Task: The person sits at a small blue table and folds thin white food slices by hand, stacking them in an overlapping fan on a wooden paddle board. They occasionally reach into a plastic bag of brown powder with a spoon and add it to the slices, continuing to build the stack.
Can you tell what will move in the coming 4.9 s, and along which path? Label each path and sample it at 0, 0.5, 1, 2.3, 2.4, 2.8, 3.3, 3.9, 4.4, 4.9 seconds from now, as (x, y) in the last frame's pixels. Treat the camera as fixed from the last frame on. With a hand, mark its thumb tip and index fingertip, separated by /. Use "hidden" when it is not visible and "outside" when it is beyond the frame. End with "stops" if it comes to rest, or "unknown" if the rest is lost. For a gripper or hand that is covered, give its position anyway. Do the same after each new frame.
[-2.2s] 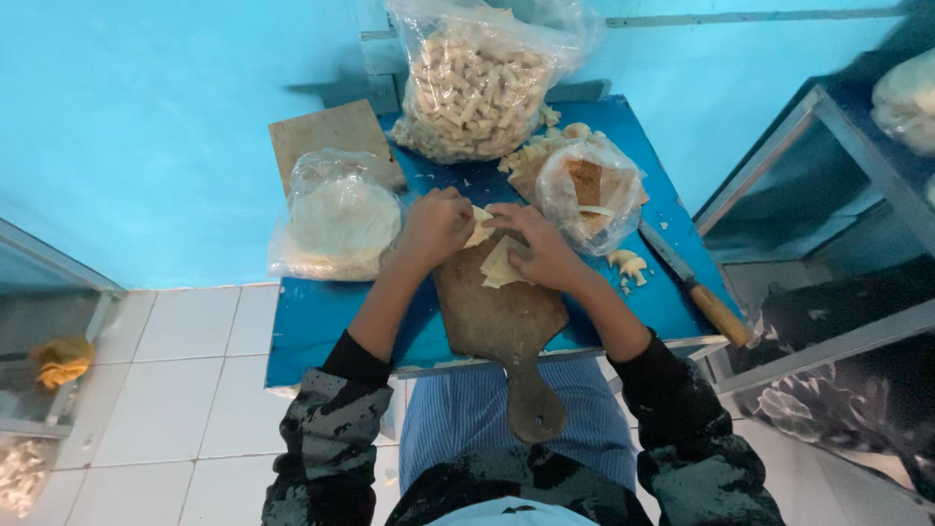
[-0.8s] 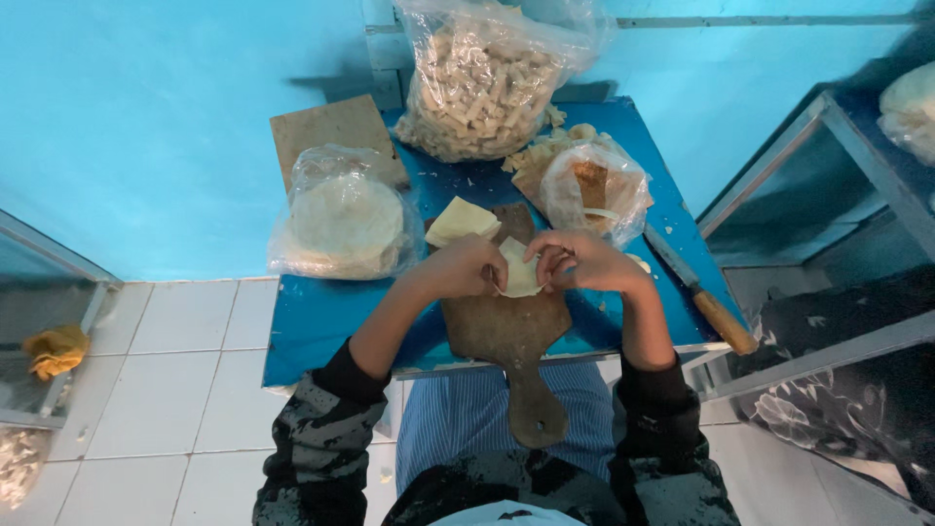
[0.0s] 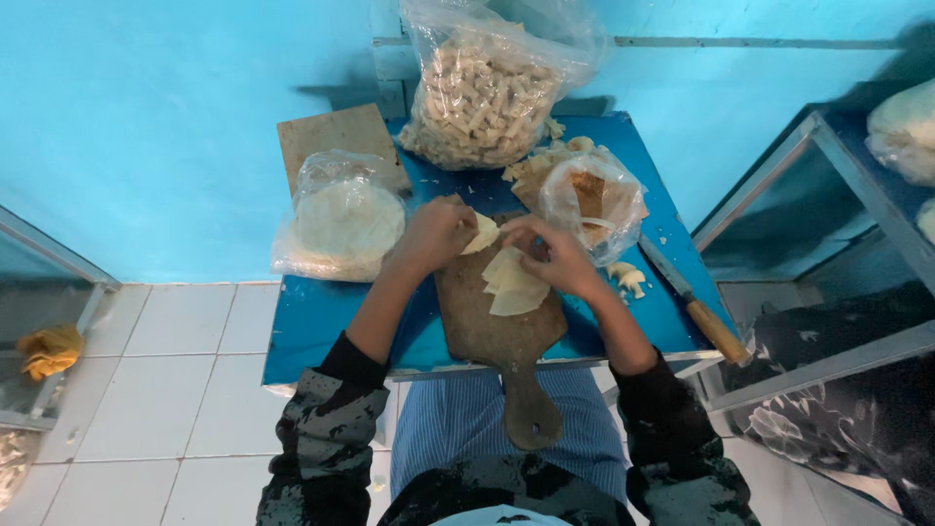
thin white wedge-shaped slice: (479, 232) (457, 204) (512, 229) (528, 231) (523, 235) (518, 272) (518, 294) (516, 296) (512, 333) (517, 298)
left hand: (473, 231)/(470, 228) (451, 188)/(449, 186) (500, 226)/(500, 222) (512, 246)/(516, 244) (509, 245)/(510, 239) (509, 278)/(501, 271) (508, 309)/(499, 277) (493, 307)/(484, 303) (526, 316)/(515, 270) (495, 315)/(497, 306)
right hand: (525, 264)/(507, 230) (508, 266)/(483, 228) (516, 241)/(531, 200) (540, 240)/(543, 211) (544, 238)/(546, 213) (540, 277)/(535, 249) (545, 303)/(546, 276) (544, 292)/(547, 263) (527, 327)/(533, 285) (547, 312)/(547, 289)

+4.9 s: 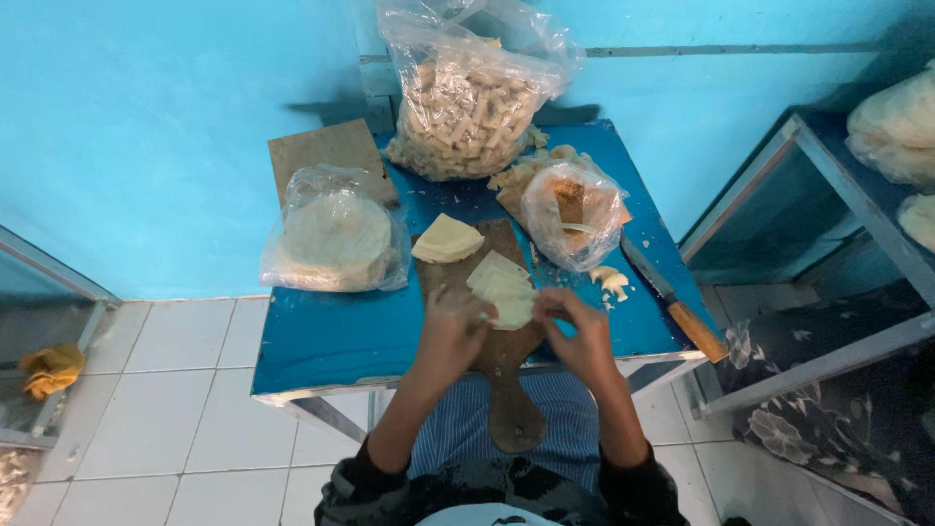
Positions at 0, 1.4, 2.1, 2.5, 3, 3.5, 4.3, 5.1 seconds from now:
thin white wedge-shaped slice: (510, 305) (506, 331) hidden hidden hidden hidden hidden hidden
thin white wedge-shaped slice: (447, 238) (390, 194) (507, 324) (506, 326) (507, 339) (505, 338) (505, 338) hidden
thin white wedge-shaped slice: hidden (445, 241) (445, 241) (445, 241) (445, 241) (458, 242) (441, 230) (514, 354)
left hand: (488, 323)/(489, 314) (395, 189)/(398, 191) (506, 346)/(499, 310) (481, 346)/(488, 335) (475, 368)/(489, 351) (452, 249)/(447, 242) (426, 219)/(431, 213) (483, 376)/(491, 364)
right hand: (540, 319)/(539, 296) (561, 324)/(561, 301) (530, 335)/(538, 296) (535, 332)/(531, 307) (546, 346)/(535, 323) (553, 337)/(545, 311) (555, 327)/(559, 300) (544, 360)/(540, 338)

